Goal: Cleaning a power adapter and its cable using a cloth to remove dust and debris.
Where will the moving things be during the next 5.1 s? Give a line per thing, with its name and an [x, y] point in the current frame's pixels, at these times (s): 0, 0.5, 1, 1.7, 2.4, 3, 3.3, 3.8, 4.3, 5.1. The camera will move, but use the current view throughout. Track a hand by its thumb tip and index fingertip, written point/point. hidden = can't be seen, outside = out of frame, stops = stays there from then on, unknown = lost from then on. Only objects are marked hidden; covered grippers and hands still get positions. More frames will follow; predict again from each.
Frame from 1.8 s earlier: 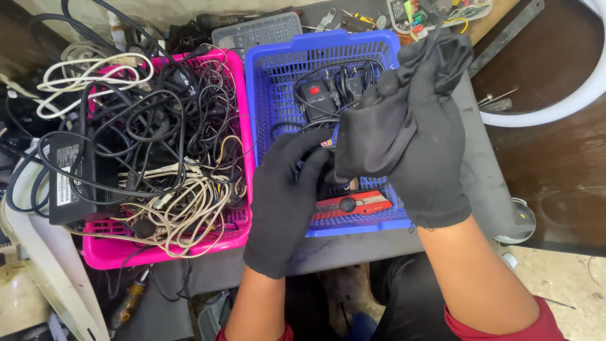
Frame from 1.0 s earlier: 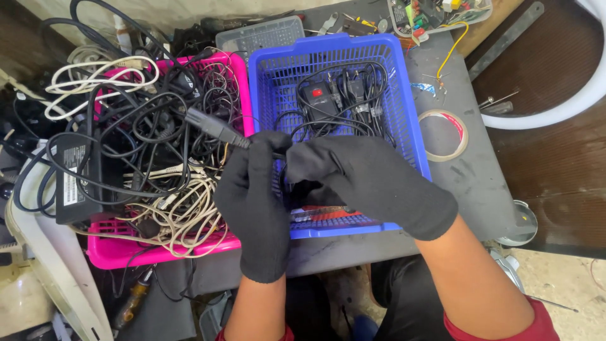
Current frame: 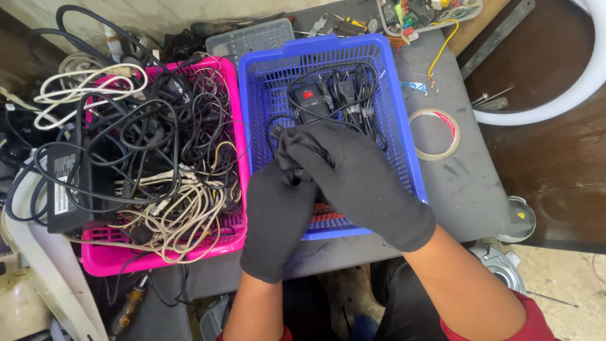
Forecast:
black cleaning cloth: [301, 152] [318, 138] [314, 176] [306, 178] [299, 178] [301, 183] [302, 179] [299, 183] [297, 179] [324, 160]
black power cable: [295, 170] [306, 160] [281, 145] [277, 162] [267, 167] [250, 173] [270, 164] [262, 175] [244, 181] [245, 155]
left hand: [309, 171]/[309, 188] [310, 159]/[311, 172] [279, 147]/[288, 171] [258, 154]/[275, 150] [241, 162]/[261, 154] [263, 167]/[282, 169] [247, 169]/[259, 160] [210, 176]/[248, 177] [267, 161]/[274, 153] [207, 163]/[228, 158]
right hand: [296, 148]/[292, 152] [321, 129]/[310, 146] [309, 150]/[314, 166] [298, 173]/[307, 179] [290, 181]/[294, 176] [296, 182]/[299, 174] [294, 177]/[299, 166] [290, 189]/[295, 171] [285, 178]/[305, 166] [310, 167]/[311, 151]

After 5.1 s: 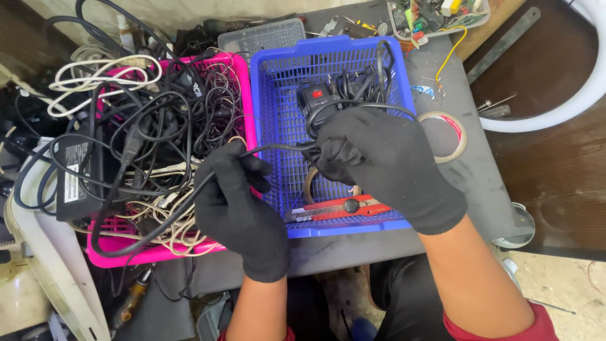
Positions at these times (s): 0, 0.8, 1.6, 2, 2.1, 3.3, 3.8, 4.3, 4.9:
black cleaning cloth: [336, 156] [292, 186] [319, 148] [309, 173] [313, 176] [316, 175] [306, 164] [331, 161] [344, 147]
black power cable: [260, 149] [211, 175] [238, 139] [251, 136] [251, 139] [251, 169] [242, 189] [249, 173] [266, 134]
left hand: [223, 155]/[244, 150] [233, 173]/[251, 164] [278, 145]/[291, 158] [281, 152]/[278, 165] [282, 154]/[278, 166] [300, 152]/[304, 141] [271, 166]/[281, 162] [279, 142]/[278, 131] [248, 137]/[258, 130]
right hand: [322, 163]/[324, 146] [283, 186]/[284, 153] [313, 124]/[304, 94] [291, 172]/[286, 150] [303, 190]/[300, 161] [311, 157]/[305, 143] [311, 153]/[293, 141] [330, 166]/[312, 125] [352, 139]/[346, 122]

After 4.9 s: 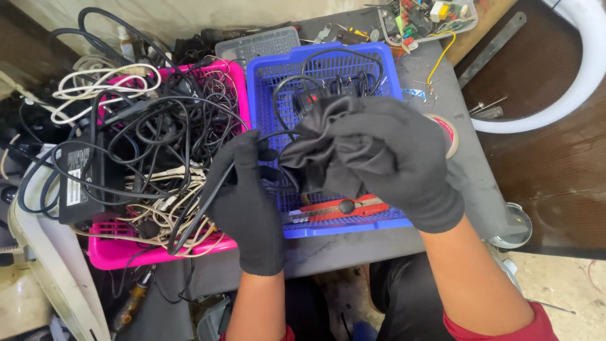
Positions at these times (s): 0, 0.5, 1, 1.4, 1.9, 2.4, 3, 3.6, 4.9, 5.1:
black cleaning cloth: [336, 152] [334, 186] [333, 191] [359, 140] [357, 143] [303, 177] [300, 179] [306, 173] [354, 153] [346, 149]
black power cable: [260, 140] [267, 144] [279, 159] [262, 154] [263, 153] [263, 153] [258, 159] [269, 154] [296, 150] [315, 143]
left hand: [243, 143]/[254, 136] [219, 144]/[250, 144] [244, 143]/[272, 148] [206, 152]/[242, 146] [244, 134]/[270, 143] [273, 142]/[288, 156] [255, 144]/[288, 142] [268, 141]/[279, 115] [266, 167]/[264, 145] [305, 148]/[306, 128]
right hand: [344, 143]/[337, 128] [343, 162]/[303, 123] [303, 152]/[297, 150] [373, 93]/[370, 99] [371, 109]/[378, 87] [277, 198]/[282, 128] [302, 175]/[276, 128] [305, 169]/[291, 138] [365, 131]/[329, 95] [339, 142]/[323, 101]

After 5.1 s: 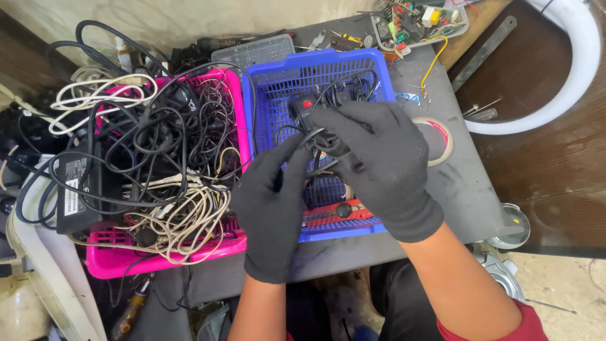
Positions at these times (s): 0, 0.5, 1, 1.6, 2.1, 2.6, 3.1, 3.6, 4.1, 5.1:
black cleaning cloth: [341, 156] [336, 172] [320, 160] [346, 135] [321, 163] [325, 145] [337, 176] [313, 168] [371, 131] [306, 190]
black power cable: [311, 152] [303, 167] [307, 174] [308, 166] [304, 172] [308, 168] [298, 167] [296, 171] [311, 171] [282, 167]
left hand: [301, 157]/[301, 136] [278, 157]/[297, 167] [292, 164]/[301, 154] [276, 156]/[294, 161] [282, 158]/[297, 160] [290, 158]/[304, 160] [268, 154]/[289, 170] [277, 159]/[293, 161] [291, 158]/[306, 165] [270, 159]/[289, 161]
right hand: [333, 150]/[317, 111] [331, 158]/[309, 131] [307, 154]/[301, 127] [333, 130]/[321, 120] [328, 173]/[308, 146] [317, 151]/[308, 130] [324, 156]/[320, 149] [318, 168]/[297, 147] [370, 112]/[369, 85] [303, 157]/[300, 137]

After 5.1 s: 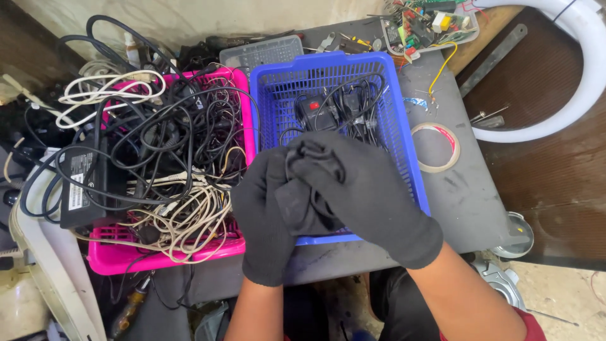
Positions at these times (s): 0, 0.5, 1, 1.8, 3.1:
black cleaning cloth: [311, 189] [342, 159] [373, 140] [320, 167] [316, 162]
black power cable: [287, 166] [311, 166] [313, 159] [308, 184] [306, 187]
left hand: [275, 158]/[293, 161] [293, 159]/[308, 157] [292, 155]/[309, 167] [297, 166]/[315, 175] [292, 165]/[307, 166]
right hand: [309, 157]/[306, 137] [339, 137]/[333, 126] [402, 98]/[387, 87] [308, 163]/[286, 148] [318, 155]/[301, 133]

